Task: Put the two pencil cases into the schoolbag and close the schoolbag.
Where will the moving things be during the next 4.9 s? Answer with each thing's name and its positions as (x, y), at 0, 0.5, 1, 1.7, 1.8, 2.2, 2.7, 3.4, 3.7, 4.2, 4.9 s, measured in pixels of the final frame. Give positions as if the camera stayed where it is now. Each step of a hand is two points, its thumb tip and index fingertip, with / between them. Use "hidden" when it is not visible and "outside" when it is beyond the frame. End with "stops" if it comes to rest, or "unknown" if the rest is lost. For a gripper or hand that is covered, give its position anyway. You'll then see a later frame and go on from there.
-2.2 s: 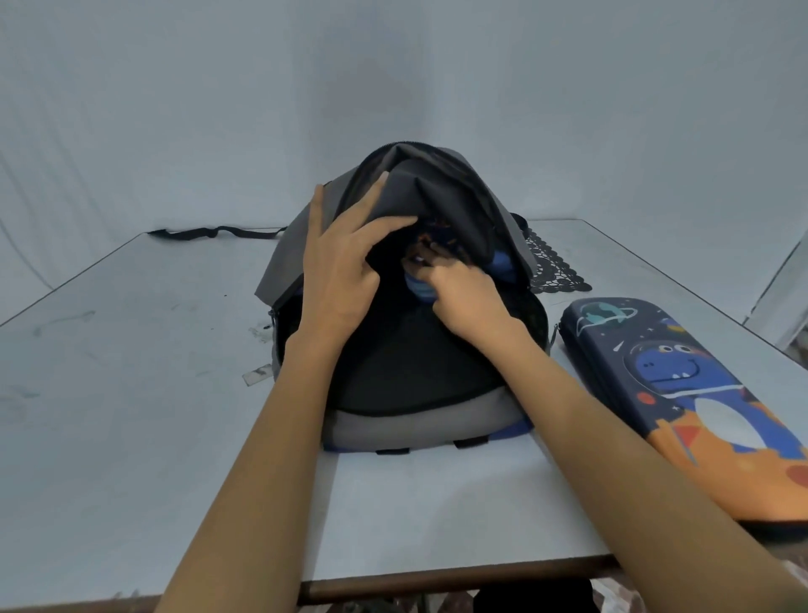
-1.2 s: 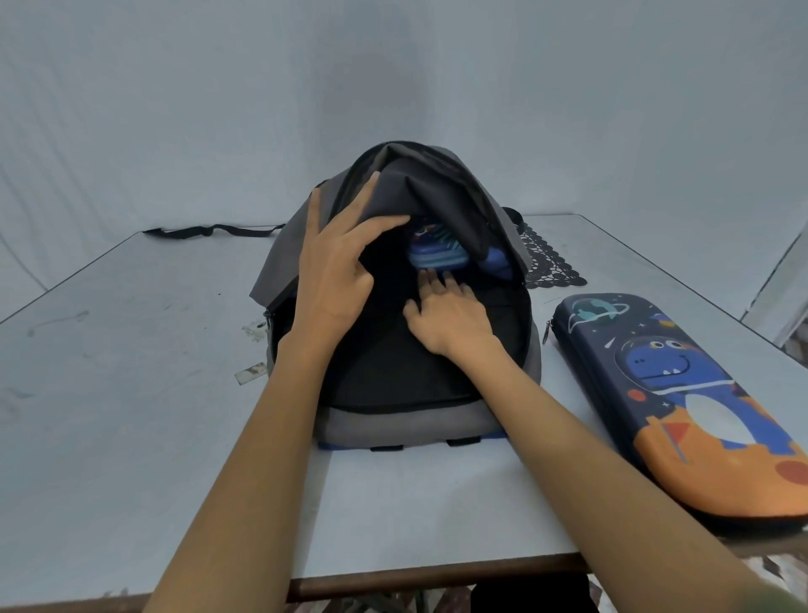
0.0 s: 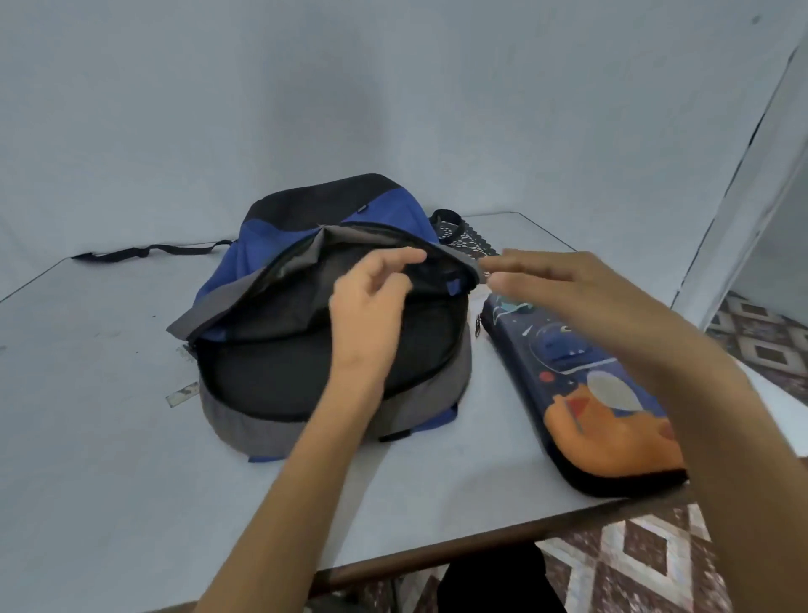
blue and gray schoolbag: (331, 316) (331, 316) (331, 316) (351, 285) (349, 287) (352, 288) (346, 301) stops
orange and navy dinosaur pencil case: (587, 386) (591, 378) (338, 380) (288, 399) (296, 399) (300, 391) (285, 322) (283, 291) (275, 275) (278, 266) hidden
left hand: (405, 289)/(425, 256) (553, 330)/(509, 271) (306, 335)/(285, 282) (255, 326)/(274, 318) (253, 301)/(261, 304) (217, 226)/(228, 232) (216, 234)/(229, 237) (216, 235)/(229, 233) (225, 234)/(233, 230) (227, 235)/(237, 228) (231, 254)/(241, 247)
right hand: (483, 277)/(466, 261) (574, 340)/(564, 289) (321, 332)/(346, 274) (192, 544)/(224, 401) (215, 544)/(236, 405) (262, 502)/(242, 404) (250, 402)/(245, 335) (288, 322)/(263, 268) (296, 315)/(274, 266) (290, 314)/(288, 284) (286, 318)/(288, 307)

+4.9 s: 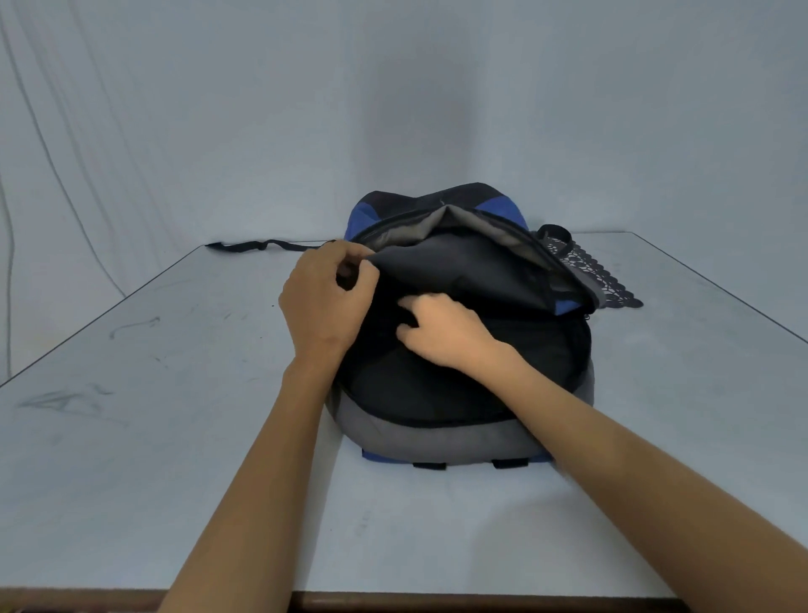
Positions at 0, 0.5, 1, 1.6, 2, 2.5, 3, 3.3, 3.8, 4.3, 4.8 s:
blue and gray schoolbag: (463, 319) (449, 323) (450, 327) (464, 319) (467, 321) (463, 324) (453, 321) (458, 323) (455, 328) (463, 326) (444, 321)
left hand: (361, 256)/(369, 249) (357, 296)/(354, 257) (331, 385)/(362, 363) (304, 355)/(318, 350) (316, 333)/(315, 346) (341, 433)/(332, 452) (335, 420)/(335, 441) (334, 408)/(345, 389) (344, 403)/(345, 393) (352, 334)/(393, 332) (595, 278)/(549, 305)
right hand: (398, 321)/(398, 310) (517, 262)/(521, 276) (582, 390)/(564, 378) (319, 283)/(344, 311) (323, 316)/(339, 318) (334, 315)/(348, 316) (354, 410)/(338, 402) (352, 413)/(337, 407) (491, 396)/(492, 432) (619, 340)/(584, 302) (604, 320)/(583, 312)

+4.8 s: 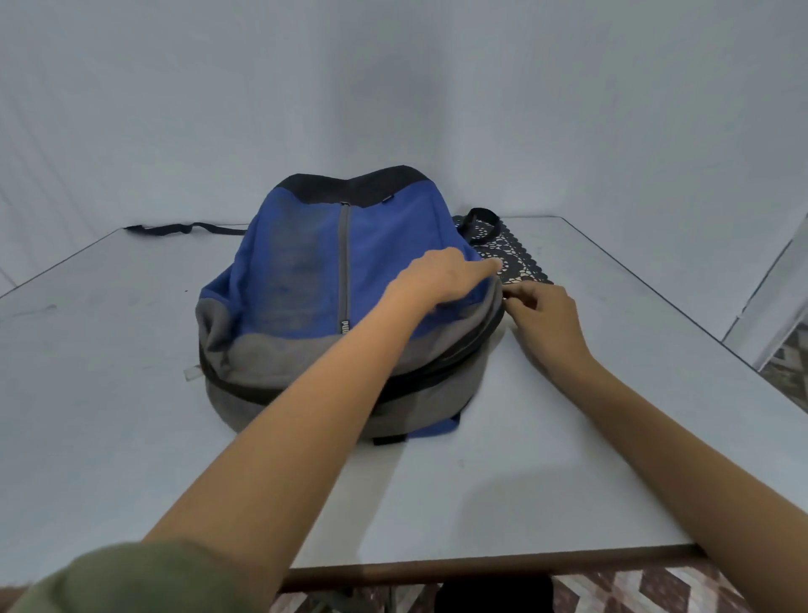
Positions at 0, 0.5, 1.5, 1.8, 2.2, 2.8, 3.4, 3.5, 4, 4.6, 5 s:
blue and gray schoolbag: (350, 303) (346, 307) (346, 306) (346, 307) (346, 306) (341, 306) (344, 309) (344, 309) (347, 311) (344, 312) (337, 314)
left hand: (498, 259)/(462, 287) (478, 280)/(467, 286) (480, 342)/(446, 333) (469, 344)/(446, 351) (497, 393)/(468, 394) (410, 423)/(403, 445) (232, 292)/(235, 317) (245, 286)/(247, 304) (250, 334)/(239, 339) (236, 344)/(226, 318) (220, 372)/(252, 336)
right hand: (508, 300)/(491, 292) (502, 305)/(491, 304) (474, 394)/(475, 397) (470, 392)/(471, 392) (474, 379)/(470, 400) (458, 346)/(481, 327) (469, 266)/(472, 261) (441, 274)/(446, 280) (420, 330)/(431, 302) (438, 318)/(446, 285) (453, 361)/(443, 359)

